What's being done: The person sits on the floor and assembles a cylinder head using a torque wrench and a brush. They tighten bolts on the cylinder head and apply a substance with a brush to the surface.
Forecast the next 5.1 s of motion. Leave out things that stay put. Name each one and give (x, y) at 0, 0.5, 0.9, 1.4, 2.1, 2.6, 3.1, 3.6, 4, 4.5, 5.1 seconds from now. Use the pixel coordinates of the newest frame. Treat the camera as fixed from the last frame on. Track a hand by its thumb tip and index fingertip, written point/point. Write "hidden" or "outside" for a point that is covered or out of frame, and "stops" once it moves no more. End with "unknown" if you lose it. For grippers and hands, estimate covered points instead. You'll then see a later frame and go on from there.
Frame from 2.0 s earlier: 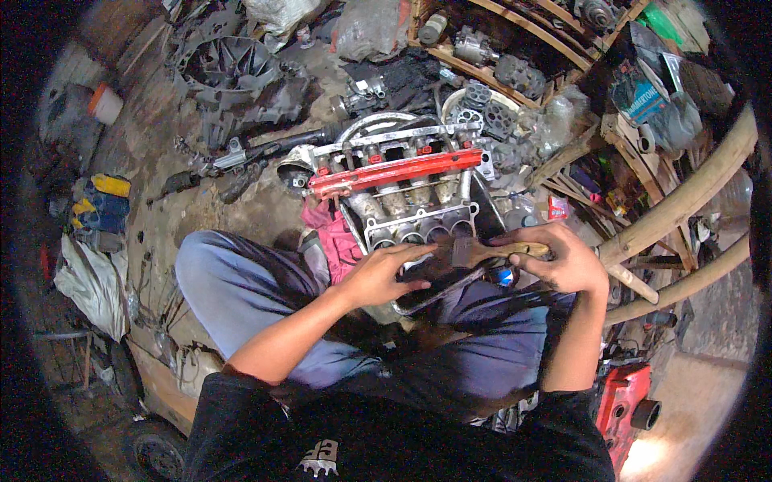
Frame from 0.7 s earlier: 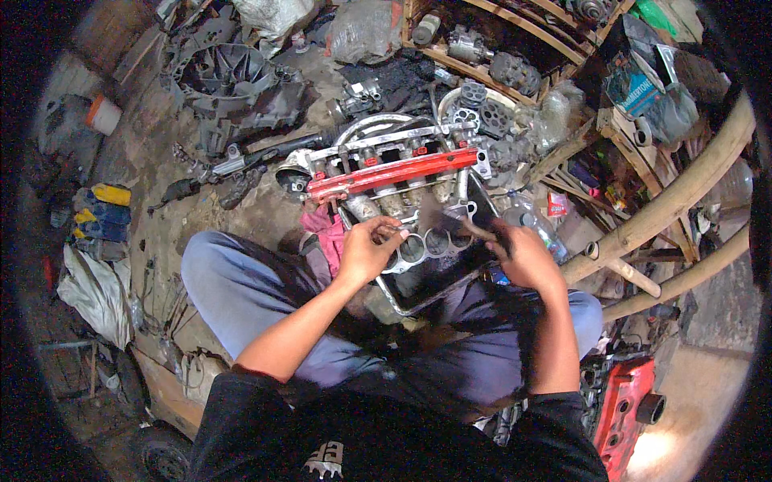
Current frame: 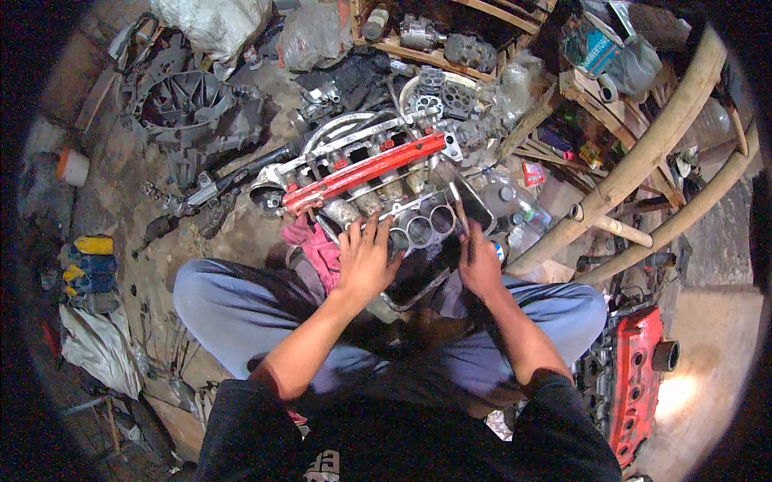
wooden-handled paintbrush: (458, 202) (461, 201) (460, 202) (465, 165) (389, 150) (384, 164) (373, 171) (390, 154) (366, 165) (383, 150) (389, 146)
left hand: (399, 254)/(388, 217) (397, 253)/(387, 216) (400, 258)/(397, 219) (345, 212)/(340, 171) (318, 148)/(313, 151) (322, 153)/(313, 158) (324, 154)/(318, 157) (314, 141)/(303, 161) (310, 139)/(300, 160) stops
right hand: (466, 237)/(473, 219) (463, 236)/(472, 218) (462, 237)/(472, 223) (485, 192)/(485, 180) (381, 158)/(388, 145) (379, 166)/(386, 154) (369, 169)/(372, 155) (379, 150)/(380, 139) (366, 166)/(370, 159) (387, 155)/(394, 144) (385, 160)/(385, 149)

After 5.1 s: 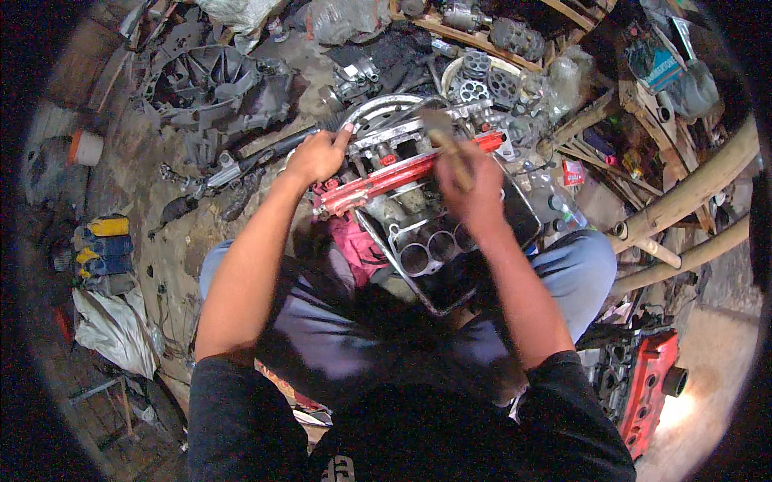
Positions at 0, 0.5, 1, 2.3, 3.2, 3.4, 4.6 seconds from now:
wooden-handled paintbrush: (448, 145) (407, 160) (406, 154) (332, 180) (335, 181) (392, 150) (506, 202)
metal intake manifold with red fuel rail: (410, 180) (404, 182) (410, 182) (387, 188) (396, 183) (398, 185) (416, 175)
left hand: (352, 125)/(331, 146) (337, 116)/(332, 138) (291, 139)/(281, 159) (242, 116)/(258, 133) (264, 112)/(274, 136) (276, 112)/(282, 131) (436, 215)/(431, 207)
right hand: (442, 161)/(442, 147) (405, 170)/(405, 149) (391, 171)/(403, 151) (358, 166)/(371, 170) (363, 174)/(368, 171) (419, 138)/(424, 145) (506, 210)/(509, 199)

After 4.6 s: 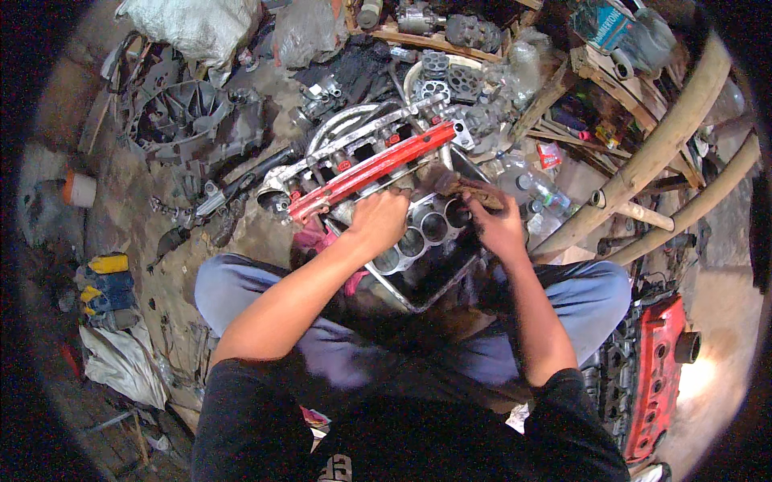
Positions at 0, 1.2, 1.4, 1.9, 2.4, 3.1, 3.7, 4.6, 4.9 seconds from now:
wooden-handled paintbrush: (462, 187) (455, 181) (454, 193) (437, 204) (450, 212) stops
dark plastic bottle: hidden (529, 219) (529, 219) (529, 219) (529, 219) (522, 218) (557, 203) (447, 149) (417, 142)
small white toothbrush: hidden hidden hidden (386, 204) (395, 193) (428, 203) (401, 168) (273, 122) (267, 118)
left hand: (403, 214)/(398, 207) (385, 207)/(387, 202) (388, 210)/(383, 204) (384, 210)/(386, 205) (386, 210)/(387, 203) (419, 215)/(421, 204) (395, 176)/(398, 161) (264, 140)/(271, 132) (258, 135)/(264, 127)
right hand: (468, 197)/(472, 186) (471, 191)/(474, 184) (461, 205)/(480, 193) (440, 227)/(454, 217) (470, 197)/(479, 192) (514, 216)/(534, 197) (571, 210)/(598, 204) (425, 165)/(411, 127) (420, 157)/(410, 129)

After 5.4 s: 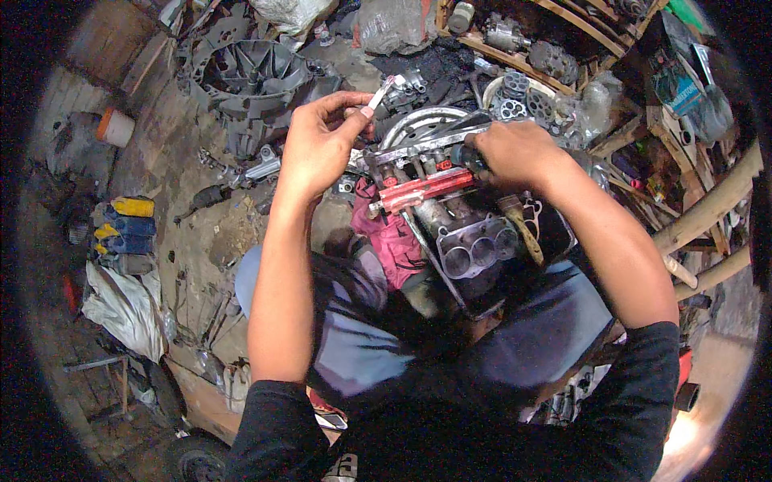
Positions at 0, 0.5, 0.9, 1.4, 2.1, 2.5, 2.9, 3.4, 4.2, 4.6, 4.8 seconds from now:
dark plastic bottle: (482, 161) (496, 161) (541, 160) (634, 203) (574, 245) (563, 253) (572, 256) (559, 262) (541, 270) (562, 270) (573, 258)
small white toothbrush: (379, 96) (389, 99) (425, 104) (523, 169) (535, 224) (533, 239) (527, 234) (517, 232) (531, 256) (541, 250) (547, 249)
left hand: (372, 109)/(376, 104) (383, 110)/(386, 105) (413, 118)/(415, 110) (507, 179)/(511, 165) (518, 225)/(529, 220) (520, 246)/(528, 235) (512, 245)/(519, 234) (504, 241)/(506, 231) (513, 265)/(517, 256) (526, 259)/(529, 252) (532, 257)/(534, 250)
right hand: (487, 174)/(481, 147) (501, 174)/(495, 145) (529, 167)/(524, 126) (633, 186)/(654, 169) (578, 238)/(592, 230) (567, 241)/(582, 234) (591, 226)/(609, 212) (574, 240)/(575, 225) (529, 296)/(548, 276) (561, 268)/(571, 260) (570, 251)/(585, 243)

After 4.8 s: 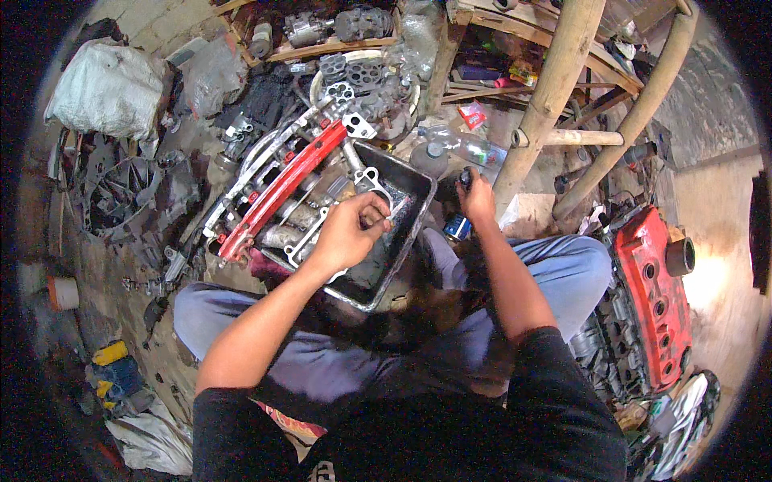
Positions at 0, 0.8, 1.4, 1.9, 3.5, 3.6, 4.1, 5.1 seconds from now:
dark plastic bottle: (462, 193) (461, 183) (454, 169) hidden hidden hidden hidden hidden
small white toothbrush: (397, 208) (391, 201) (373, 192) (265, 125) hidden hidden hidden hidden
left hand: (385, 225)/(383, 217) (373, 217)/(372, 211) (361, 206)/(361, 198) (261, 153)/(255, 142) (258, 183)/(257, 183) (256, 179)/(256, 183) stops
right hand: (458, 187)/(471, 170) (455, 172)/(468, 159) (466, 154)/(482, 133) (338, 127)/(309, 100) (285, 164)/(284, 154) (286, 168)/(286, 156) (282, 162)/(289, 151) (278, 169)/(285, 159)

